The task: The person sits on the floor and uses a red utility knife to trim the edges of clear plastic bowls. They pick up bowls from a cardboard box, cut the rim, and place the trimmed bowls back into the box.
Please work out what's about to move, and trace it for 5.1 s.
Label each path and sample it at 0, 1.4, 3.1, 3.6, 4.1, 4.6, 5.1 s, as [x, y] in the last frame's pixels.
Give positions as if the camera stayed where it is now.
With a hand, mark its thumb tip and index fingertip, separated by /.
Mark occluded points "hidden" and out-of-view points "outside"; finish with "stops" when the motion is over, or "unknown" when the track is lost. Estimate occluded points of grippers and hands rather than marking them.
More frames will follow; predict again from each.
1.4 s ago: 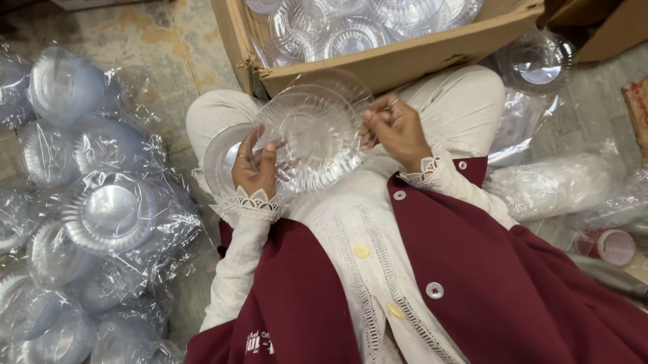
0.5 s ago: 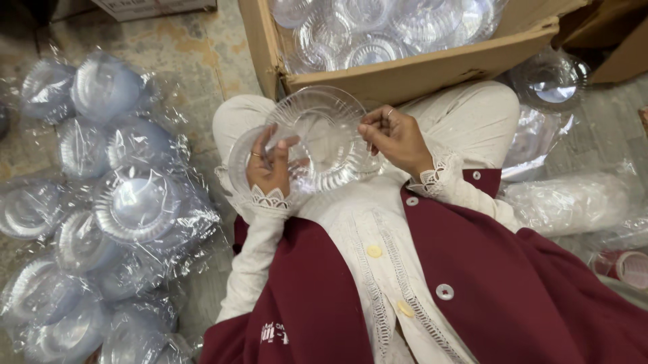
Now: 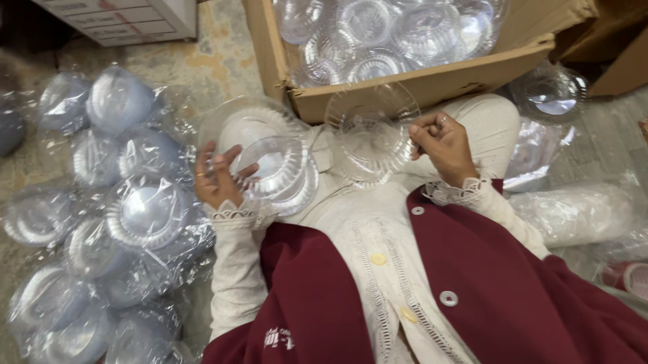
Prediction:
white and brown cardboard box: [127, 20] [127, 20] outside outside outside outside outside
stack of clear plastic bowls: [278, 175] [278, 175] [286, 162] [280, 163] [294, 162] [297, 166] [278, 160]
clear plastic bowl: [253, 150] [209, 134] hidden hidden hidden hidden hidden
left hand: [220, 156]/[214, 144] [147, 168]/[165, 142] [287, 175]/[284, 169] [285, 184]/[281, 175] [295, 188]/[289, 181] [298, 195]/[290, 189] [289, 187]/[283, 181]
right hand: [415, 129]/[417, 128] [404, 93]/[402, 92] outside outside outside [217, 31]/[207, 20] [233, 48]/outside

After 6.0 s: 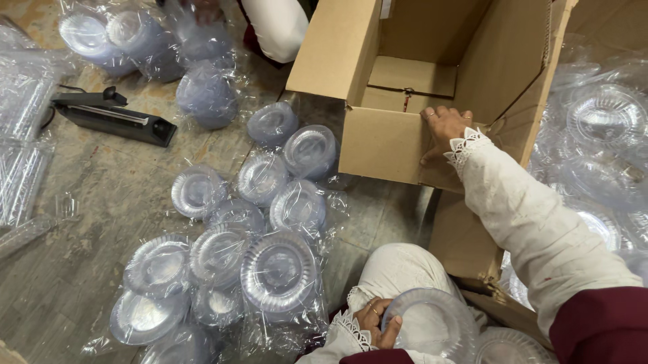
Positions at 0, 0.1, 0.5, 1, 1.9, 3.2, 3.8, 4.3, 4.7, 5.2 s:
white and brown cardboard box: [425, 89] [427, 89] [427, 91] [427, 89] [422, 89] [423, 90] [419, 86] [417, 85] [421, 95] [436, 82]
stack of clear plastic bowls: [427, 328] [427, 327] [427, 329] [428, 328] [424, 336] [418, 340] [418, 338] [420, 337] [429, 329] [425, 324]
left hand: [397, 321]/[393, 306] [397, 322]/[392, 306] [396, 322]/[391, 308] [398, 323]/[392, 308] [392, 328]/[388, 313] [385, 330]/[381, 315] [383, 328]/[380, 314] [386, 329]/[384, 315] [395, 325]/[390, 312] [392, 314]/[390, 298]
right hand: [425, 166]/[426, 116] [424, 166]/[425, 116] [424, 166]/[424, 116] [425, 167]/[426, 117] [419, 171]/[424, 116] [414, 173]/[417, 119] [415, 173]/[418, 119] [416, 171]/[418, 120] [422, 168]/[426, 113] [368, 159]/[357, 95]

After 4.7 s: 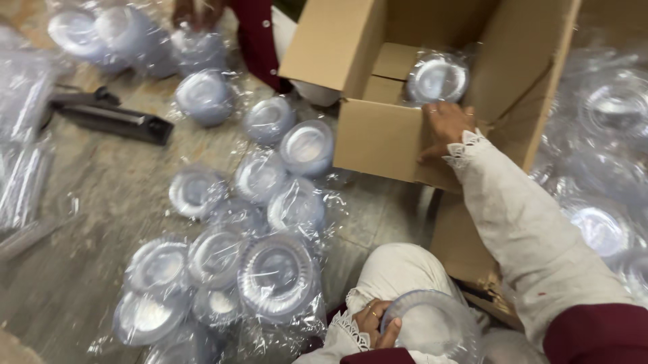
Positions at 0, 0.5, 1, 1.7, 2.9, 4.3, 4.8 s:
white and brown cardboard box: [420, 89] [431, 78] [409, 93] stops
stack of clear plastic bowls: [429, 329] [425, 324] [418, 324] [412, 315] stops
left hand: [395, 325]/[390, 311] [392, 314]/[390, 297] [390, 309]/[388, 294] [385, 300]/[381, 284] stops
right hand: [422, 163]/[427, 107] [364, 157]/[351, 92] [413, 321]/[418, 267] [414, 325]/[435, 275] stops

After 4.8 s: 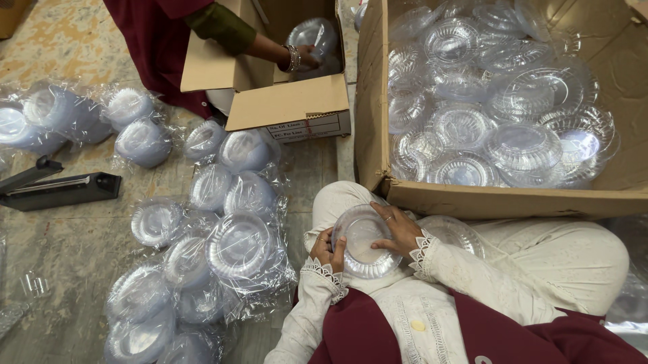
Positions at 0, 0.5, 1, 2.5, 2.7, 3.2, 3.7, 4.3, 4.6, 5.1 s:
stack of clear plastic bowls: [367, 241] [367, 240] [364, 243] [394, 259] [367, 251] [335, 230] [374, 238] [368, 227] stops
left hand: [342, 238]/[338, 230] [342, 238]/[336, 230] [338, 234]/[334, 233] [370, 233]/[371, 233] [347, 231]/[351, 230] [314, 219]/[313, 217] [348, 221]/[355, 220] [341, 215]/[341, 207] [340, 214]/[349, 211] [345, 210]/[347, 204]
right hand: [373, 249]/[372, 203] [373, 248]/[372, 203] [392, 233]/[397, 215] [447, 245]/[451, 241] [486, 243]/[492, 240] [507, 239]/[519, 231] [456, 239]/[461, 235] [456, 240]/[463, 229] [450, 226]/[452, 223] [441, 241]/[447, 225]

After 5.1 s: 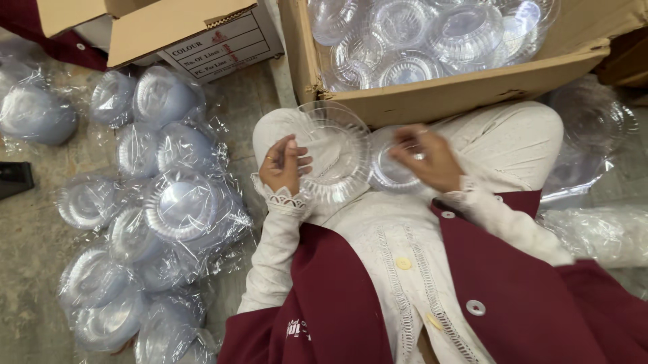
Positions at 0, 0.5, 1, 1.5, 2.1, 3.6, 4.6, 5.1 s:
stack of clear plastic bowls: [322, 152] [273, 149] [351, 142] hidden hidden hidden hidden hidden
clear plastic bowl: hidden hidden hidden hidden outside [355, 137] [360, 147] [372, 151]
left hand: [290, 143]/[292, 137] [222, 155]/[245, 145] [293, 136]/[318, 129] [317, 99]/[313, 91] [292, 95]/[294, 90] [310, 129]/[334, 120] [338, 143]/[342, 128] [333, 135]/[350, 132]
right hand: [394, 154]/[399, 136] [420, 130]/[425, 125] [403, 139]/[401, 124] [405, 25]/[408, 6] outside [473, 113]/[479, 106] [528, 138]/[525, 131] [519, 137]/[509, 138]

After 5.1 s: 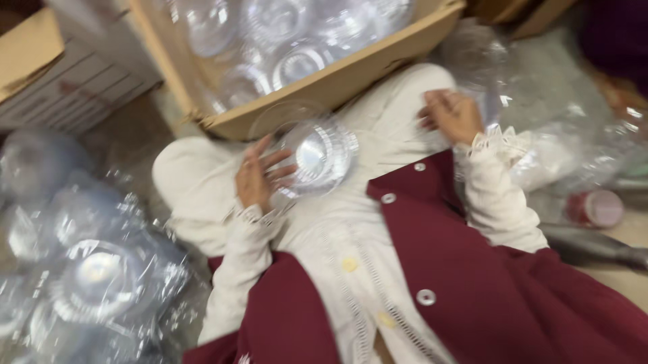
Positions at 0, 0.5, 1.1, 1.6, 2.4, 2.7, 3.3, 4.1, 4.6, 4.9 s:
red utility knife: hidden hidden hidden [437, 162] [417, 86] [334, 135] [326, 174] [284, 103] [288, 134] [288, 140]
clear plastic bowl: [294, 152] [314, 125] [316, 143] [248, 171] [289, 145] [256, 152] [206, 143] [231, 170] [239, 176] [231, 167]
left hand: [246, 149]/[267, 139] [258, 151]/[276, 133] [262, 153]/[271, 148] [220, 151]/[236, 145] [239, 147]/[260, 136] [219, 169]/[231, 156] [167, 178]/[187, 152] [173, 183]/[201, 163] [179, 176]/[210, 163] [171, 172]/[201, 158]
right hand: [424, 98]/[418, 100] [351, 130]/[347, 129] [352, 132]/[347, 129] [447, 123]/[444, 123] [417, 100]/[409, 94] [337, 119]/[322, 114] [345, 178]/[319, 133] [303, 106]/[289, 97] [308, 180]/[297, 129] [299, 175]/[296, 132]

